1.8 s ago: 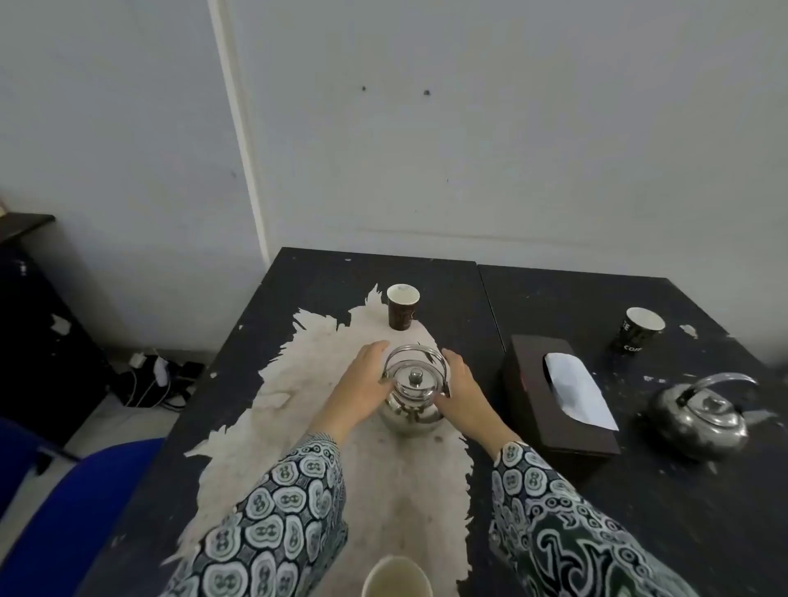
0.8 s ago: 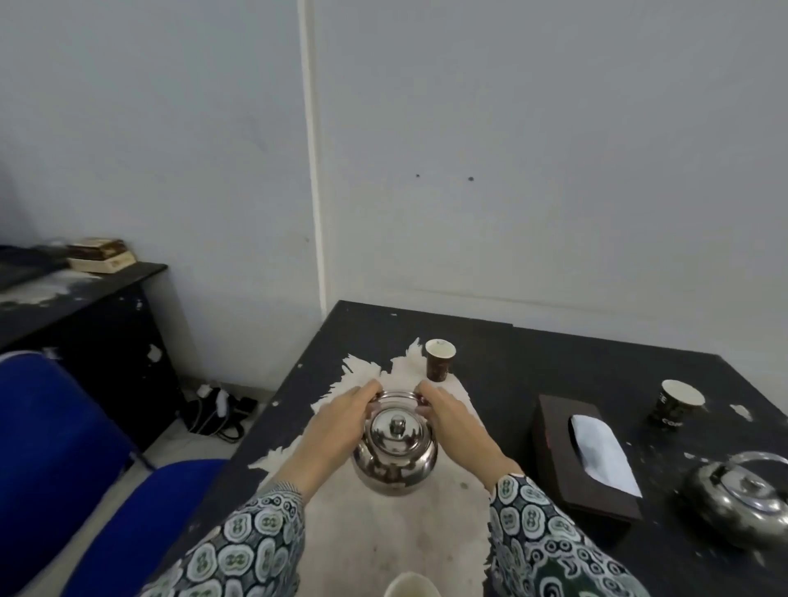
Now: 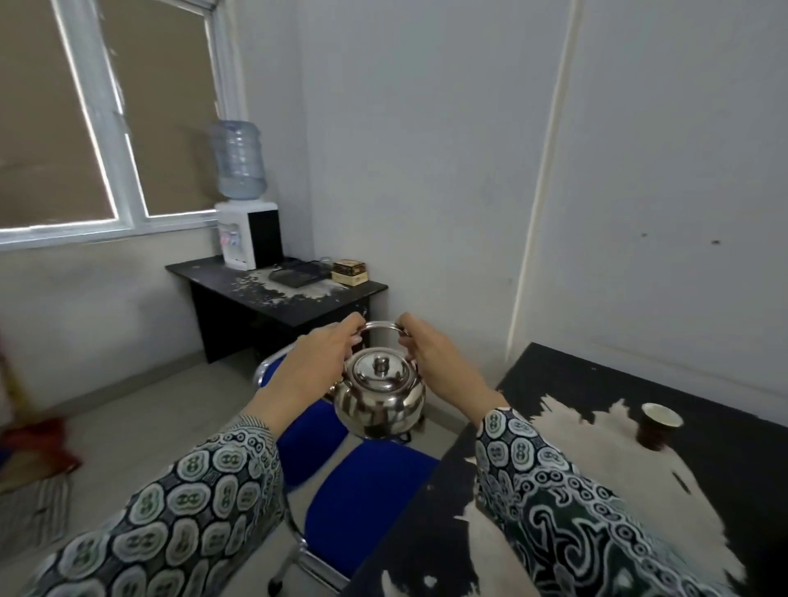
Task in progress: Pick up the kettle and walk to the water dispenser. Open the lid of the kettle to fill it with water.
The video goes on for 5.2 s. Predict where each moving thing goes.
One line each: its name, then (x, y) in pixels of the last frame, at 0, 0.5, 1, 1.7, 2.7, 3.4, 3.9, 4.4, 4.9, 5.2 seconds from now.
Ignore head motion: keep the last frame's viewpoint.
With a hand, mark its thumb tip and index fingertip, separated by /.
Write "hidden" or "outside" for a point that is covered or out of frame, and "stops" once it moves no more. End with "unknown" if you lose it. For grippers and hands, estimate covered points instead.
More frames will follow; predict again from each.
shiny steel kettle: (379, 394) (223, 354) (174, 315) (170, 267) (224, 256) (232, 266) (235, 266) (236, 271) stops
round steel kettle lid: (380, 368) (226, 331) (177, 299) (173, 256) (225, 252) (233, 263) stops
left hand: (357, 337)/(363, 332) (203, 299)/(205, 303) (167, 280)/(164, 282) (171, 240)/(167, 242) (220, 246)/(220, 246) (226, 257)/(229, 257) (236, 269)/(226, 263) (237, 275)/(229, 267) stops
right hand: (399, 345)/(394, 337) (246, 306)/(236, 302) (193, 279)/(190, 279) (186, 243)/(183, 243) (231, 249)/(230, 248) (238, 261)/(238, 261) (240, 259)/(237, 252) (239, 260)/(239, 262) (234, 267)/(234, 268) (233, 264)/(235, 268)

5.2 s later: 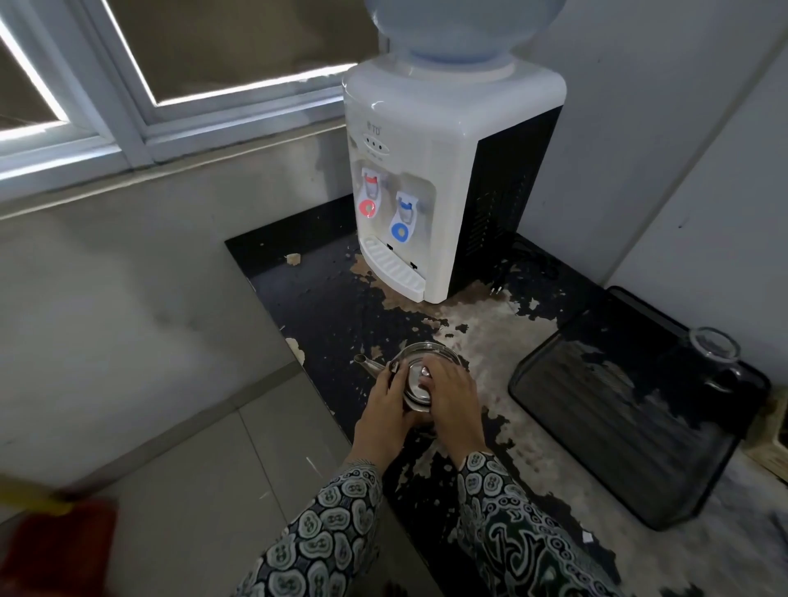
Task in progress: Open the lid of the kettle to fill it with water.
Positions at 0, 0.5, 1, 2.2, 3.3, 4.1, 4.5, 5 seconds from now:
shiny steel kettle: (416, 394) (418, 395) (430, 392) (387, 345) (335, 286) (363, 254) (383, 246) (384, 252)
round steel kettle lid: (420, 378) (422, 364) (488, 417) hidden (486, 419) stops
left hand: (424, 409)/(404, 358) (429, 414)/(399, 345) (428, 413)/(399, 349) (355, 341)/(372, 313) (319, 309)/(322, 263) (355, 276)/(368, 235) (377, 258)/(389, 225) (378, 256)/(394, 223)
right hand: (423, 380)/(418, 368) (434, 356)/(424, 361) (491, 416)/(490, 413) (414, 331)/(428, 339) (335, 305)/(354, 287) (362, 272)/(388, 262) (384, 251)/(416, 250) (404, 234)/(398, 244)

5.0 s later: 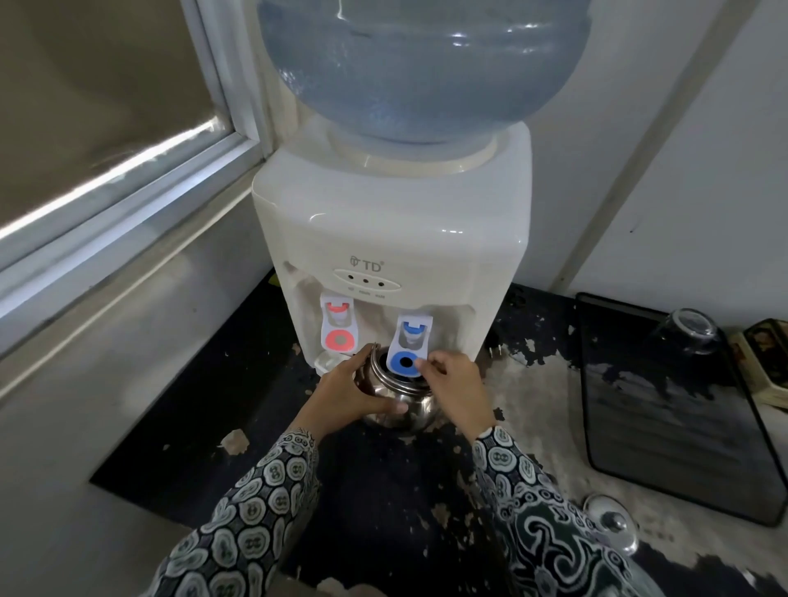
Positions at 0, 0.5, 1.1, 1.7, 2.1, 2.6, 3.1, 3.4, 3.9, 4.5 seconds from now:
right hand: (415, 360)/(429, 384) (443, 348)/(430, 377) (425, 401)/(426, 379) (427, 401)/(428, 378) (427, 400)/(428, 378) (427, 401)/(428, 379) (429, 401)/(430, 380) (430, 401)/(429, 379) (431, 401)/(430, 380) (458, 357)/(455, 351)

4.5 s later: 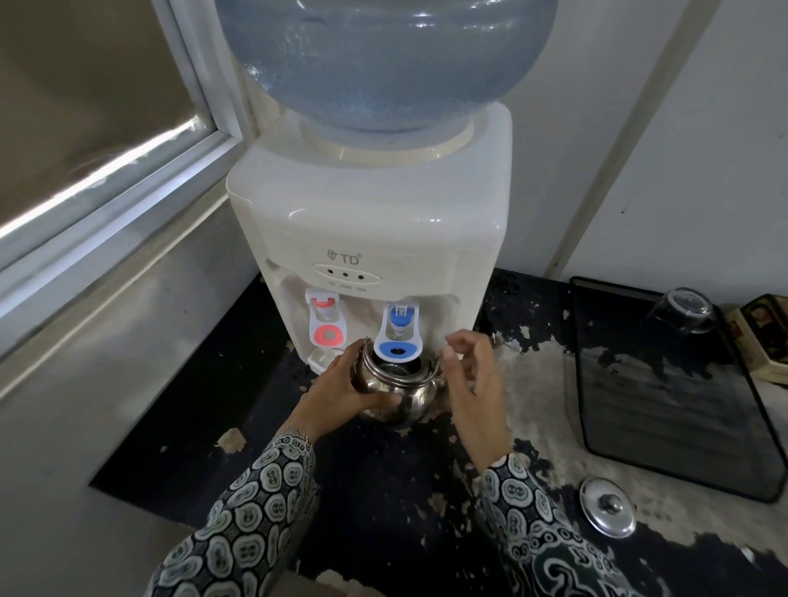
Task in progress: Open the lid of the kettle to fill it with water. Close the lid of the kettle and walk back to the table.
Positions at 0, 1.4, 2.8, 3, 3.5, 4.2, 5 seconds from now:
shiny steel kettle: (396, 384) (388, 384) (465, 475) (482, 484) (509, 510) (529, 565) (524, 564)
round steel kettle lid: (608, 507) (608, 507) (608, 507) (608, 507) (608, 514) (526, 530) (519, 535)
left hand: (404, 399)/(378, 340) (397, 404)/(376, 343) (494, 541)/(433, 456) (516, 549)/(443, 464) (543, 572)/(471, 488) outside/(487, 526) outside/(503, 538)
right hand: (443, 347)/(441, 340) (411, 354)/(421, 366) (501, 479)/(525, 444) (514, 483)/(537, 448) (614, 528)/(606, 507) (530, 534)/(521, 504) (521, 538)/(510, 503)

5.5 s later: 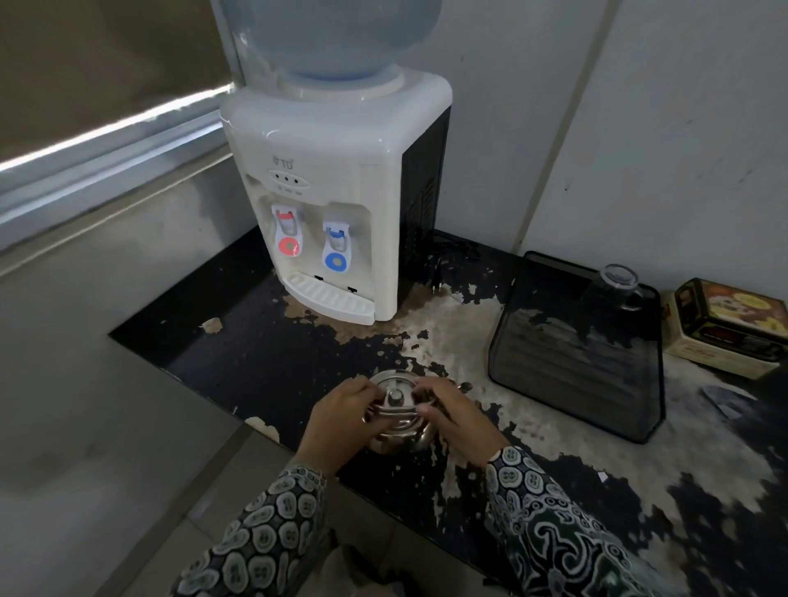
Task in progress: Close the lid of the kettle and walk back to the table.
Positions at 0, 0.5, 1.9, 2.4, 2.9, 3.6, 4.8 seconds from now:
left hand: (394, 414)/(386, 392) (398, 394)/(397, 394) unknown

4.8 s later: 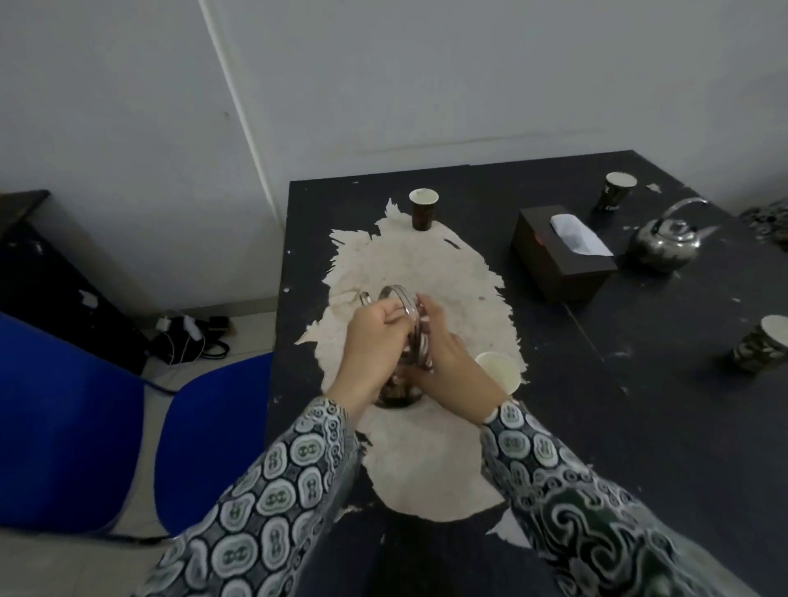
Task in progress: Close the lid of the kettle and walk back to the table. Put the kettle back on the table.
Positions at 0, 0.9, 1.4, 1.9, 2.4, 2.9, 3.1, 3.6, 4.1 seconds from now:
shiny steel kettle: (401, 373) (464, 309) (452, 300) (455, 279) stops
round steel kettle lid: hidden (467, 295) (455, 285) (456, 265) stops
left hand: (415, 315)/(431, 309) (472, 271)/(480, 270) (445, 330)/(447, 291) (432, 311)/(451, 270) (381, 302)/(379, 287) (463, 285)/(467, 283) (536, 299)/(537, 300) (650, 324)/(641, 318) (639, 344)/(620, 330)
right hand: (401, 367)/(413, 295) (466, 299)/(472, 289) (466, 312)/(472, 281) (464, 289)/(470, 264) (512, 300)/(512, 293) (598, 308)/(586, 303) (641, 322)/(625, 319) (755, 280)/(744, 276) (750, 244)/(741, 227)

